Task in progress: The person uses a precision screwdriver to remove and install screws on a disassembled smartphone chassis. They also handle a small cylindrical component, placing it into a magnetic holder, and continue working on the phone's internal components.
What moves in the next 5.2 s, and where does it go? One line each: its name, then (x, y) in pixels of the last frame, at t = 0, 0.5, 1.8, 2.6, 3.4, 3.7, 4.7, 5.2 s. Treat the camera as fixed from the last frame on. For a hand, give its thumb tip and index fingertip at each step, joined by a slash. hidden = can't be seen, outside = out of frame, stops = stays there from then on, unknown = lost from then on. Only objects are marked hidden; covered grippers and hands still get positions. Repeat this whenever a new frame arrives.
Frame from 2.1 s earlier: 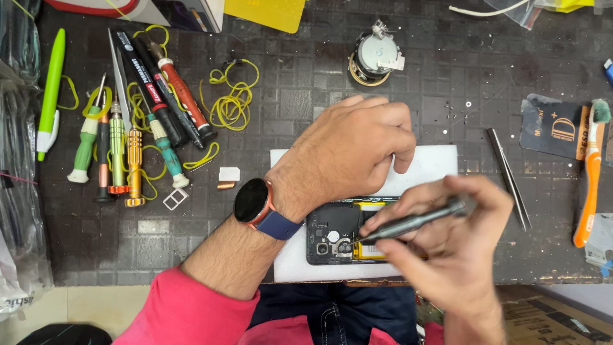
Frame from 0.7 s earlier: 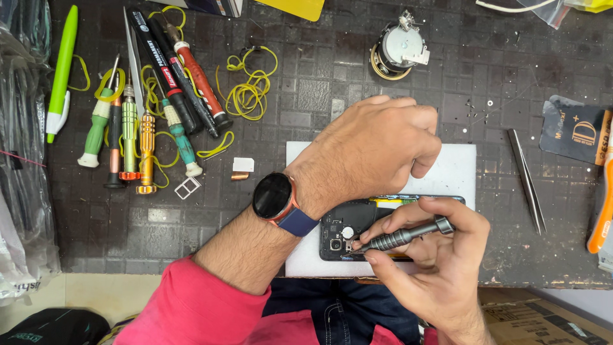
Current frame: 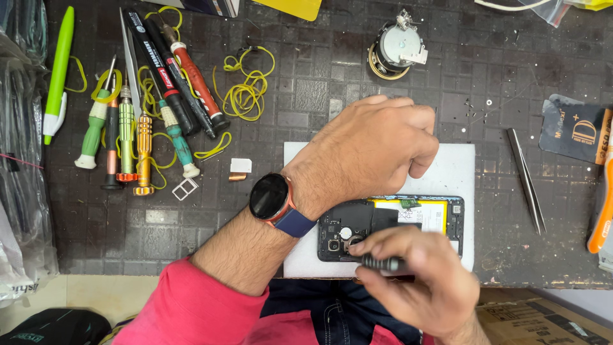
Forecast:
gray metal precision screwdriver: (381, 263) (362, 283) (357, 304) hidden outside (599, 97) (584, 95) (594, 100)
left hand: (407, 159)/(404, 172) (406, 161)/(405, 173) (403, 123)/(413, 138) (408, 134)/(418, 147) (404, 139)/(417, 153) stops
right hand: (356, 271)/(408, 239) (369, 304)/(372, 298) (332, 313)/(356, 286) (331, 269)/(326, 260) (587, 144)/outside (552, 106)/outside (554, 98)/outside (565, 97)/outside

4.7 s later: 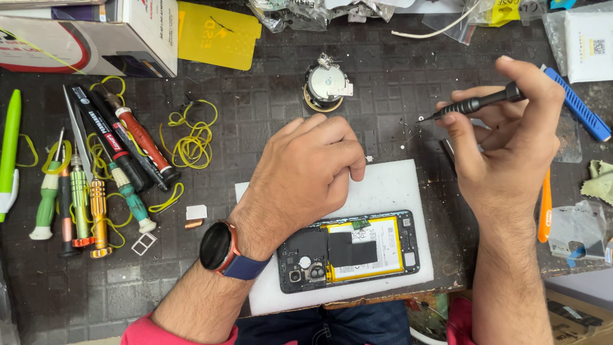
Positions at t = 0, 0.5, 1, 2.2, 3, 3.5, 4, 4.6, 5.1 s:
gray metal precision screwdriver: (474, 103) (482, 106) (480, 114) (448, 164) (451, 168) (510, 160) (473, 261) stops
left hand: (338, 163)/(350, 175) (338, 162)/(350, 174) (350, 169)/(358, 172) (389, 221)/(376, 209) (391, 222)/(379, 209) (404, 239)/(404, 231) (387, 292)/(385, 274) (383, 288)/(390, 272) (383, 287)/(390, 268)
right hand: (457, 108)/(504, 78) (464, 107)/(506, 70) (461, 114)/(510, 72) (433, 172)/(468, 112) (437, 175)/(470, 117) (503, 155)/(544, 85) (426, 267)/(543, 223) (427, 263)/(537, 232) (428, 257)/(543, 237)

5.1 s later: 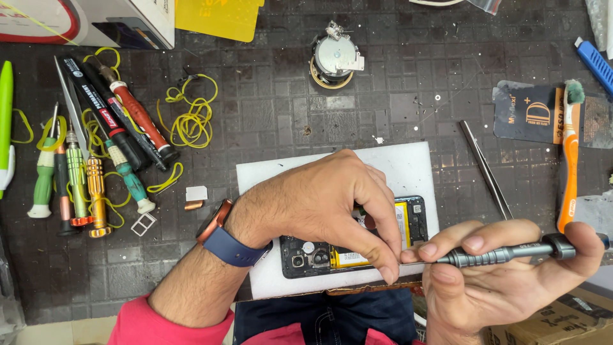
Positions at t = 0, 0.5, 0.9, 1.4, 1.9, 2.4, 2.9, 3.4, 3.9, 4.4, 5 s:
gray metal precision screwdriver: (496, 256) (498, 252) (503, 259) (505, 264) (504, 263) (491, 228) (486, 218) (478, 205) (475, 208) (480, 198) (483, 196)
left hand: (390, 283)/(399, 262) (391, 276)/(397, 262) (389, 277)/(395, 260) (390, 276)/(398, 257) (390, 289)/(388, 254) (341, 133)/(403, 211) (320, 115)/(406, 182) (307, 98)/(386, 153) (283, 85)/(375, 143) (233, 87)/(354, 142) (209, 97)/(338, 147)
right hand: (440, 250)/(574, 234) (443, 249)/(579, 225) (438, 244)/(584, 243) (438, 247)/(587, 266) (436, 249)/(589, 272) (444, 223)/(559, 205) (457, 220)/(550, 189) (453, 214)/(529, 178) (447, 222)/(525, 183) (451, 203)/(532, 164) (458, 199)/(530, 163)

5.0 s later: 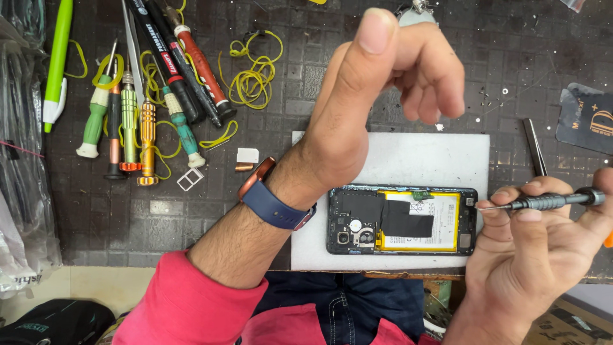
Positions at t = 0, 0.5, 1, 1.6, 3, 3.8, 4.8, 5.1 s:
gray metal precision screwdriver: (546, 201) (559, 210) (575, 238) (575, 231) (569, 205) (582, 48) (553, 83) (542, 89)
left hand: (363, 37)/(436, 124) (433, 84)/(443, 134) (450, 197)/(432, 179) (443, 196)/(431, 181) (372, 3)/(407, 73) (429, 38)/(413, 88) (456, 99)/(449, 68) (448, 111)/(443, 99)
right hand: (523, 200)/(601, 175) (548, 207)/(608, 190) (540, 231)/(595, 243) (550, 225)/outside (543, 220)/(562, 207) (605, 63)/(567, 64) (508, 86)/(532, 62) (492, 90)/(515, 62)

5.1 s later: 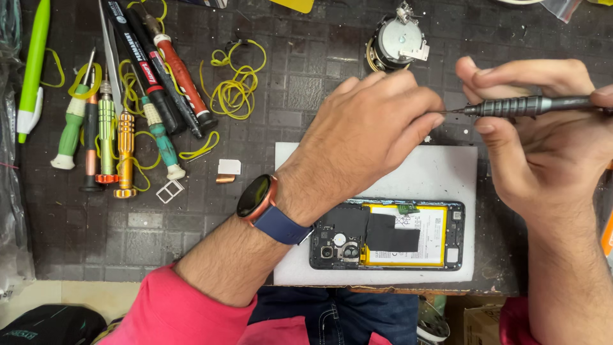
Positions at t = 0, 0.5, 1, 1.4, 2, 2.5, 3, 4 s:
gray metal precision screwdriver: (529, 105) (612, 101) outside outside (510, 110) (512, 100) (570, 92) (561, 84)
round metal speaker magnet: (397, 44) (397, 44) (397, 44) (433, 82) (459, 104) (466, 109) (518, 102) (508, 88)
left hand: (437, 125)/(432, 112) (440, 123)/(423, 118) (405, 89)/outside (403, 109)/(418, 39) (400, 114)/(439, 20) (403, 107)/(420, 23) (415, 106)/(426, 46) (422, 101)/(426, 65)
right hand: (479, 106)/(501, 78) (581, 97)/(566, 96) (596, 102)/(577, 96) (605, 96)/(581, 96) (446, 135)/(473, 79) (453, 130)/(486, 88) (493, 116)/(535, 93) (498, 101)/(525, 88)

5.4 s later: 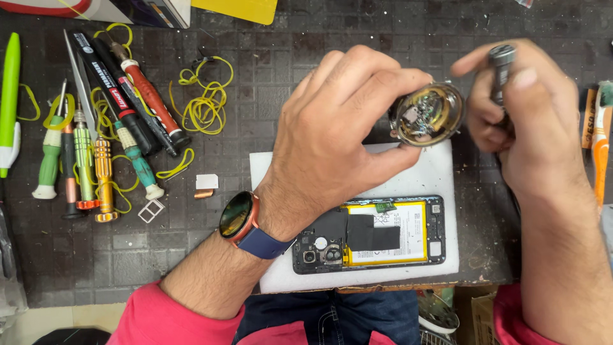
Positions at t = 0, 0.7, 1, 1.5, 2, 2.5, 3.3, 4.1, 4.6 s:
gray metal precision screwdriver: (501, 84) (478, 118) (482, 122) (496, 109) (547, 84) (548, 80) (438, 82) (447, 39) (455, 4)
round metal speaker magnet: (426, 114) (420, 116) (423, 124) (440, 130) (485, 98) (480, 92) (382, 90) (281, 10) (259, 0)
left hand: (412, 141)/(421, 86) (411, 144)/(415, 87) (412, 147)/(417, 92) (409, 157)/(436, 88) (400, 124)/(403, 91) (393, 82)/(384, 78) (289, 16)/(317, 50) (180, 32)/(265, 50) (202, 25)/(277, 54)
right hand: (519, 77)/(469, 76) (421, 152)/(434, 71) (420, 151)/(437, 85) (429, 152)/(466, 91) (473, 119)/(517, 85) (471, 112)/(509, 76) (377, 110)/(410, 66) (263, 22)/(315, 22) (457, 27)/(447, 17)

